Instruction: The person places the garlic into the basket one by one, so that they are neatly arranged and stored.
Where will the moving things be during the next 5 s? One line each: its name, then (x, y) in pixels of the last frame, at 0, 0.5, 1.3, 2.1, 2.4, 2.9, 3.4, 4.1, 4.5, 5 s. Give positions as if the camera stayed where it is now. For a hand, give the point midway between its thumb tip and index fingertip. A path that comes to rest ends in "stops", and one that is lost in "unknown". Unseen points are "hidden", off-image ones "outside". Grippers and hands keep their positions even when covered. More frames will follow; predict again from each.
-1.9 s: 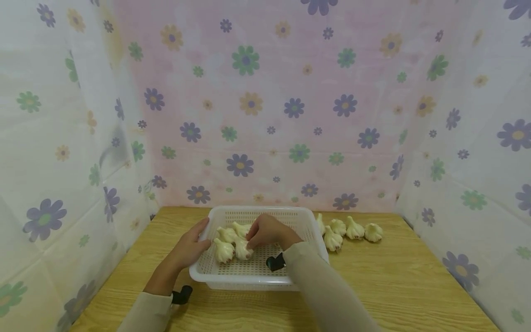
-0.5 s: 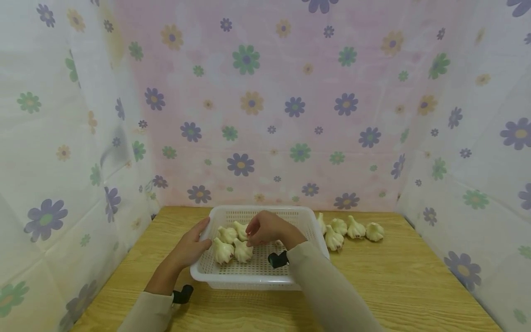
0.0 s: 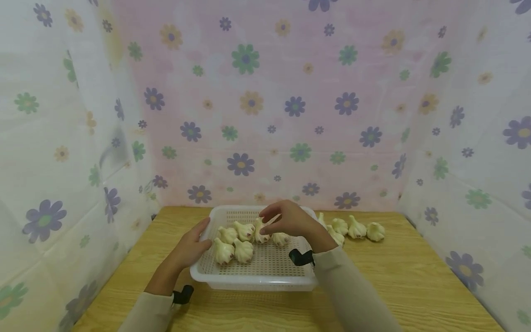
white garlic bulb: (337, 238) (337, 238) (337, 238) (333, 241) (334, 240) (334, 240) (334, 239) (335, 231) (335, 227) (334, 223)
right hand: (264, 225) (297, 218) (338, 218) (340, 232) (341, 235) (341, 237) (342, 237) (343, 229) (343, 224) (343, 221)

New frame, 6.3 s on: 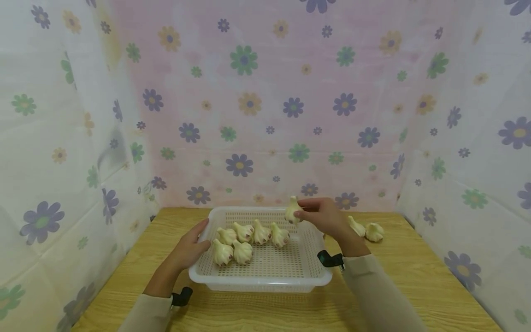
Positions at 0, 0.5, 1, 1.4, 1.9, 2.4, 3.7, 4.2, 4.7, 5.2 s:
white garlic bulb: (293, 212) (282, 217) (270, 227) (266, 236) (262, 245) (261, 250) stops
right hand: (301, 209) (288, 213) (276, 223) (271, 232) (268, 240) (266, 246) (269, 238) (289, 220) (330, 213) (358, 213)

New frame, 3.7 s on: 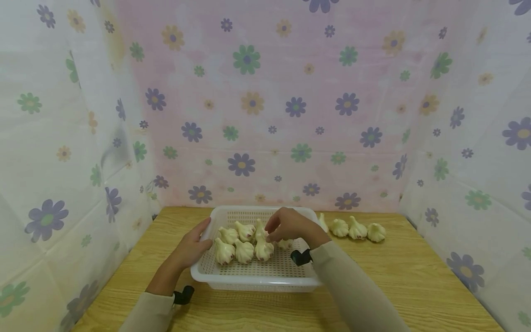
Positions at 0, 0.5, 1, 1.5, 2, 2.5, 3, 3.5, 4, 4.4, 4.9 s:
white garlic bulb: (377, 232) (377, 232) (377, 232) (377, 232) (377, 232) (375, 232) (375, 232) (375, 234) (376, 237) (375, 238) (374, 243)
right hand: (271, 237) (291, 219) (332, 213) (361, 213) (383, 213) (383, 226) (380, 228) (380, 231) (386, 231) (385, 233) (382, 238)

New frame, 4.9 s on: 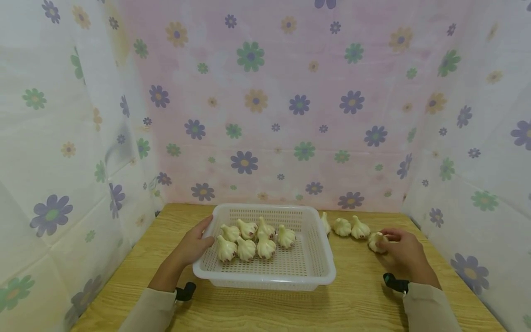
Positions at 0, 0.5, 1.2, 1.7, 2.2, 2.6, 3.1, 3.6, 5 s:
white garlic bulb: (377, 243) (375, 246) (371, 244) (367, 238) (360, 229) (348, 215) (324, 212) (304, 221) (286, 249)
right hand: (385, 238) (382, 242) (379, 240) (375, 234) (371, 224) (360, 211) (331, 207) (310, 216) (289, 244)

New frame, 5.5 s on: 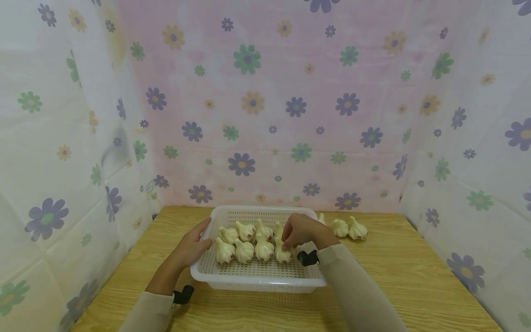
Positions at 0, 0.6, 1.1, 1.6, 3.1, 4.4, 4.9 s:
right hand: (288, 248) (287, 247) (288, 250) (287, 248) (358, 209) (363, 228) (363, 232)

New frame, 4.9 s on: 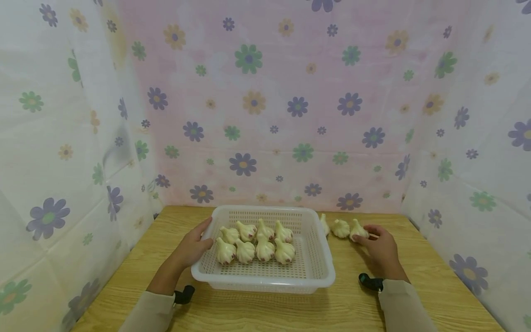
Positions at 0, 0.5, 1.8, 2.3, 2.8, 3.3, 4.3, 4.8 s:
white garlic bulb: (358, 232) (360, 231) (335, 210) (304, 218) (277, 232) (256, 248) (230, 264) (229, 266)
right hand: (365, 232) (367, 230) (343, 209) (310, 217) (283, 231) (261, 246) (238, 264) (237, 267)

